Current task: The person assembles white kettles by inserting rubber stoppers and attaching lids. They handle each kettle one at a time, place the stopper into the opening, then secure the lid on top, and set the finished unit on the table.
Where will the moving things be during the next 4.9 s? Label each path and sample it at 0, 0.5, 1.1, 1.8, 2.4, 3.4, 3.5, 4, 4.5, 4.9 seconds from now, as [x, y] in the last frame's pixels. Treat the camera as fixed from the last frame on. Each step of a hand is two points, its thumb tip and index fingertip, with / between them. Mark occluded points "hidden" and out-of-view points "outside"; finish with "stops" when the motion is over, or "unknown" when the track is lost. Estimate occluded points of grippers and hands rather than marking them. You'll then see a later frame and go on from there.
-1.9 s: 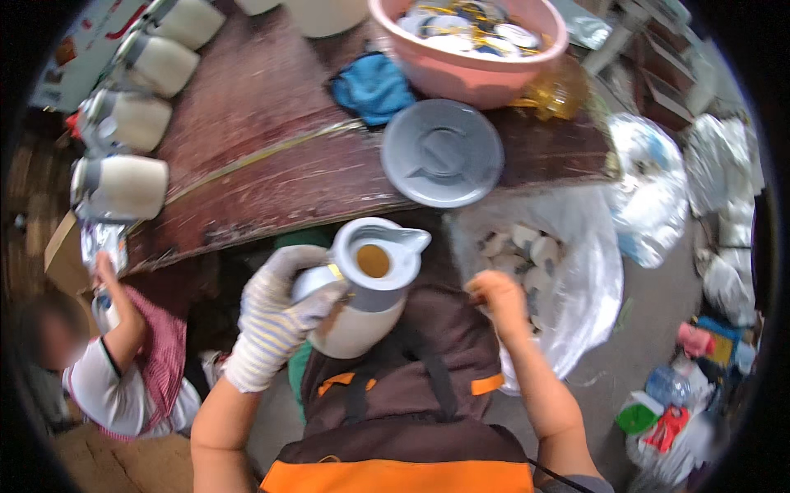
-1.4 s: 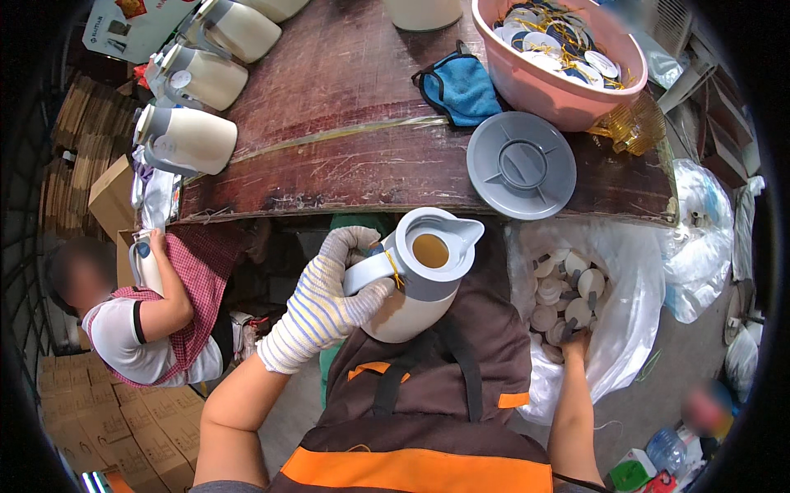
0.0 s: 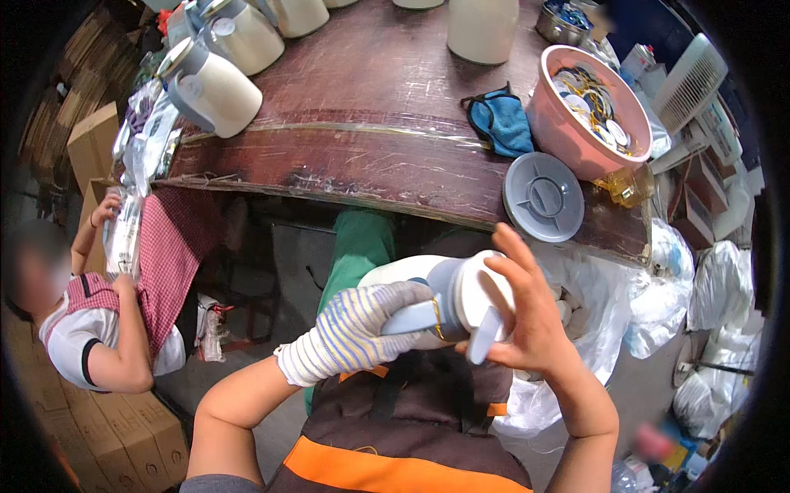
white kettle with grey handle: [420, 299] [382, 324] [375, 288] [373, 327] [362, 304] [240, 277] [185, 214] [212, 112] [220, 76] [208, 85]
white kettle with grey handle: [481, 27] [481, 27] [481, 27] [481, 27] [481, 27] [481, 27] [481, 27] [481, 27] [484, 17] [433, 30]
white kettle lid with grey lever: [486, 296] [226, 382] [391, 293] [201, 371] [222, 324] [48, 238] [120, 140] [164, 77] [192, 38] [172, 51]
left hand: [419, 333]/[422, 292] [426, 273]/[441, 245] [433, 282]/[432, 251] [461, 276]/[466, 264] [407, 265]/[415, 233] [297, 281]/[322, 277] [198, 220]/[230, 219] [219, 114]/[220, 112] [245, 107]/[242, 108] [263, 111]/[257, 102]
right hand: [467, 336]/[485, 268] [427, 376]/[396, 366] [483, 369]/[489, 295] [408, 394]/[372, 382] [426, 383]/[412, 323] [527, 258]/[520, 218] [508, 264]/[501, 237] [477, 197]/[476, 169] outside [464, 37]/[478, 26]

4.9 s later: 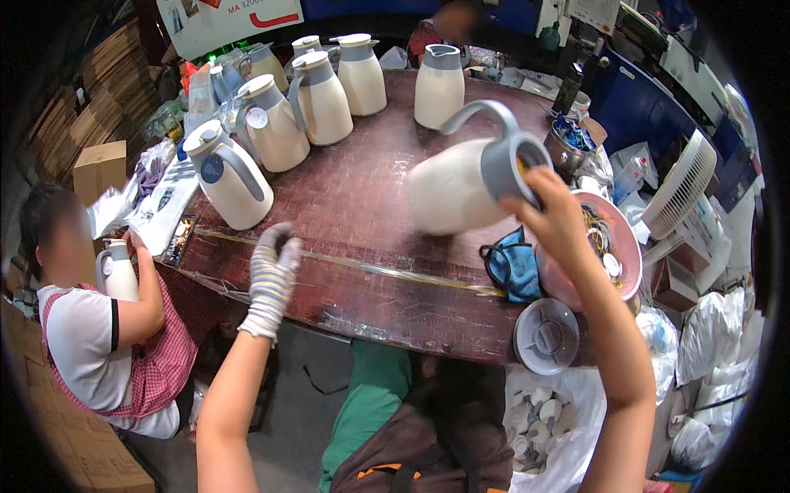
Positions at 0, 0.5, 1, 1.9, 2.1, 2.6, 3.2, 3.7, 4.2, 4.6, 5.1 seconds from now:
white kettle with grey handle: [472, 182] [427, 440] [446, 429] [457, 439] [439, 436] [431, 437] [408, 430] [413, 429] [441, 432] [439, 406] [441, 406]
white kettle lid with grey lever: hidden hidden hidden [518, 439] [502, 445] [493, 448] [456, 447] [463, 449] [498, 394] [457, 348] [455, 349]
left hand: [300, 241]/[293, 227] [418, 407]/[414, 398] [437, 413]/[430, 403] [454, 443]/[456, 425] [439, 437]/[448, 418] [436, 428]/[440, 412] [469, 393]/[470, 384] [442, 405]/[448, 387] [460, 456]/[467, 441] [461, 415]/[464, 413] [439, 394]/[457, 409]
right hand: [508, 210]/[519, 194] [470, 472]/[482, 448] [495, 436]/[510, 435] [497, 459]/[524, 433] [481, 463]/[492, 430] [474, 459]/[484, 430] [454, 475]/[440, 465] [450, 490]/[446, 448] [500, 408]/[499, 368] [609, 273]/[610, 262] [629, 251]/[631, 238]

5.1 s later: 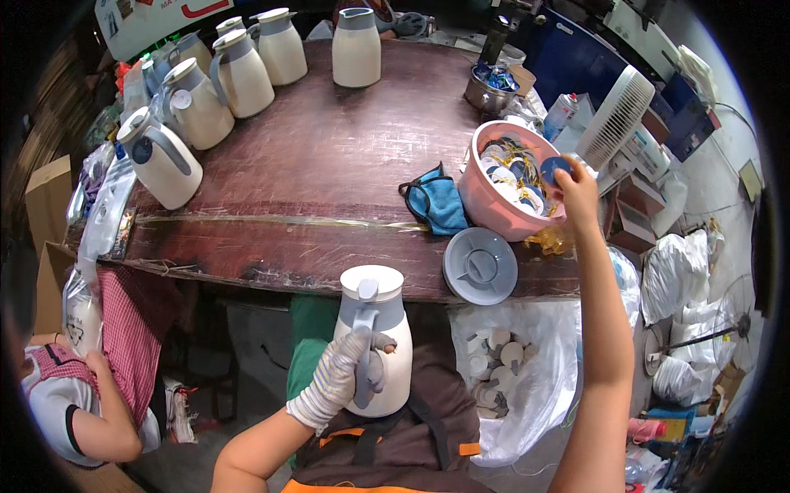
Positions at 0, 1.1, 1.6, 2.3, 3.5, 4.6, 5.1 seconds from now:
white kettle with grey handle: [373, 348] [369, 350] [367, 353] [369, 350] [298, 347] [175, 168] [175, 168]
white kettle with grey handle: hidden hidden hidden [337, 109] [337, 109] [344, 81] [349, 363]
white kettle lid with grey lever: [372, 281] [367, 284] [361, 285] [360, 285] [267, 293] [144, 127] [144, 127]
round blue and white tag with gold string: [555, 171] [321, 323] [347, 335] [345, 340] [241, 371] hidden hidden
left hand: [362, 329]/[389, 347] [320, 331]/[327, 328] [340, 351]/[347, 328] [367, 360]/[356, 324] [249, 341]/[230, 311] [188, 255]/[198, 245] [332, 304]/[338, 274]
right hand: [556, 173]/[557, 161] [426, 344]/[414, 343] [376, 356]/[361, 320] [365, 356]/[359, 332] [409, 396]/[401, 381] [337, 79]/[354, 49] [410, 392]/[400, 370]

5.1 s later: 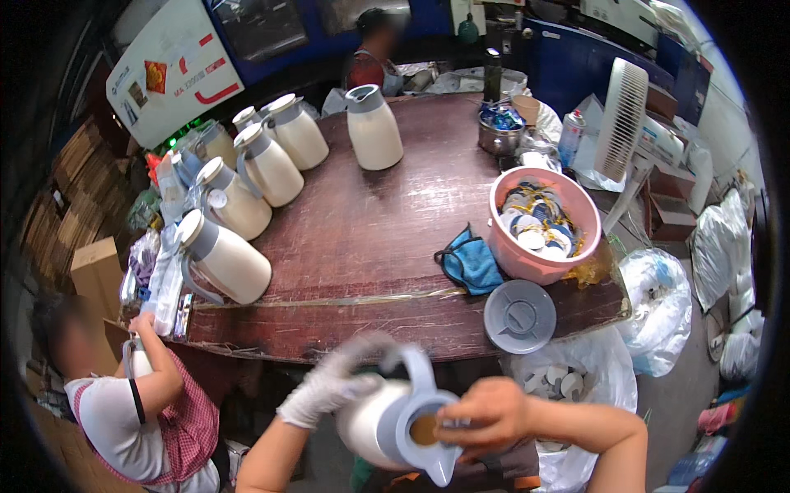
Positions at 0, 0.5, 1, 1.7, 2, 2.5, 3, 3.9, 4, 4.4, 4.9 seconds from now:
white kettle with grey handle: [395, 425] [452, 435] [454, 426] [445, 421] [449, 430] [427, 438] [419, 434] [410, 424] [414, 430] [406, 426] [400, 451]
white kettle lid with grey lever: hidden hidden hidden [545, 402] [507, 406] [484, 418] [469, 415] [461, 398] [455, 414] [436, 392] [398, 480]
left hand: [380, 376]/[383, 350] [416, 415]/[410, 397] [408, 406]/[404, 392] [406, 417]/[401, 403] [427, 434]/[424, 417] [420, 443]/[413, 427] [418, 438]/[415, 426] [431, 447]/[431, 421] [409, 438]/[412, 416] [420, 472]/[421, 441] [386, 405]/[390, 395]
right hand: [454, 442]/[441, 425] [523, 435]/[548, 418] [518, 421]/[532, 421] [536, 410]/[560, 389] [504, 435]/[518, 369] [500, 409]/[486, 381] [452, 425]/[468, 380] [443, 409]/[459, 361] [437, 436]/[435, 382] [418, 412]/[417, 374] outside

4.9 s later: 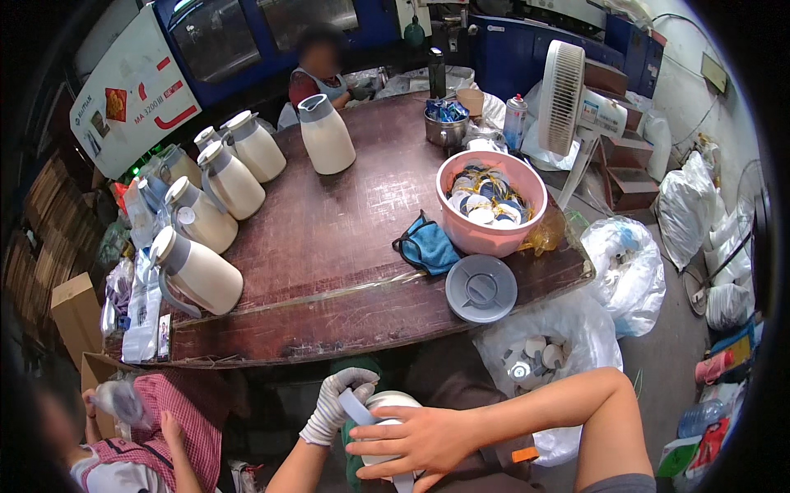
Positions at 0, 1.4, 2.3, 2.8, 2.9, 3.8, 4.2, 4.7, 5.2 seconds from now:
white kettle with grey handle: [389, 425] [399, 375] [405, 372] [395, 375] [395, 375] [396, 389] [396, 388] [388, 387] [387, 401]
white kettle lid with grey lever: [390, 446] [390, 333] [398, 328] [392, 328] [392, 328] [378, 340] [375, 339] [353, 337] [368, 349]
round blue and white tag with gold string: hidden [485, 231] [407, 381] [387, 379] [385, 383] [418, 386] [416, 392] [421, 391] [451, 374]
left hand: [370, 388]/[373, 378] [402, 407]/[406, 397] [384, 393]/[383, 382] [358, 384]/[353, 373] [365, 394]/[361, 379] [373, 388]/[370, 372] [377, 385]/[371, 373] [342, 370]/[332, 364] [361, 382]/[348, 373]
right hand: [411, 489]/[371, 473] [507, 231]/[494, 227] [418, 375]/[409, 371] [396, 386]/[379, 360] [383, 392]/[367, 357] [433, 387]/[428, 387] [433, 388]/[427, 389] [433, 391]/[435, 393] [461, 371]/[461, 374]

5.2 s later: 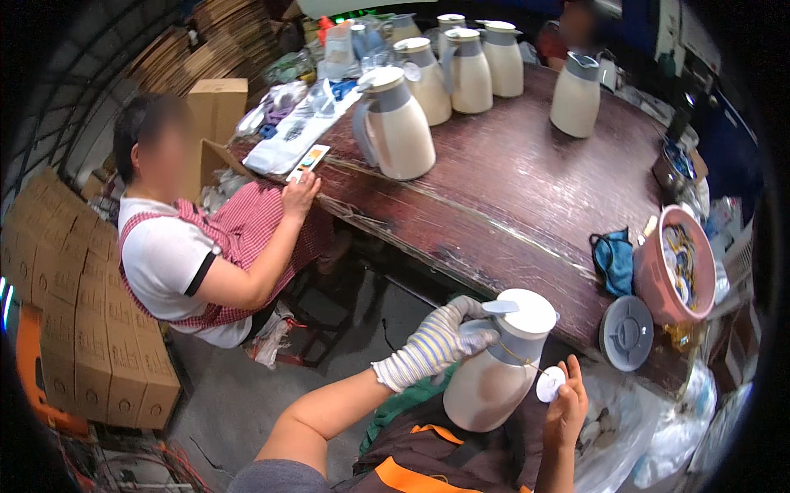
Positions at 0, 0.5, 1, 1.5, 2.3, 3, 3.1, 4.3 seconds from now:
white kettle with grey handle: [494, 367] [487, 376] [459, 260] [419, 161] [424, 131] stops
white kettle with grey handle: hidden hidden [532, 142] [532, 142] [462, 301] [461, 379] [464, 378] [506, 336]
white kettle lid with grey lever: [526, 311] [517, 322] [454, 197] [406, 105] [411, 78] stops
round blue and white tag with gold string: [551, 383] [522, 402] [482, 288] [422, 164] [406, 121] stops
left hand: [495, 336]/[486, 317] [486, 349]/[475, 324] [428, 260]/[404, 230] [407, 135]/[384, 133] [518, 257]/[518, 217] [509, 371]/[525, 353] [510, 372]/[527, 354] [518, 356]/[530, 336]
right hand: [565, 388]/[562, 391] [532, 403]/[530, 407] [525, 403]/[527, 394] [563, 356]/[570, 335] [561, 329]/[572, 299] [576, 416]/[581, 417] [574, 413]/[580, 413] [555, 384]/[563, 383]

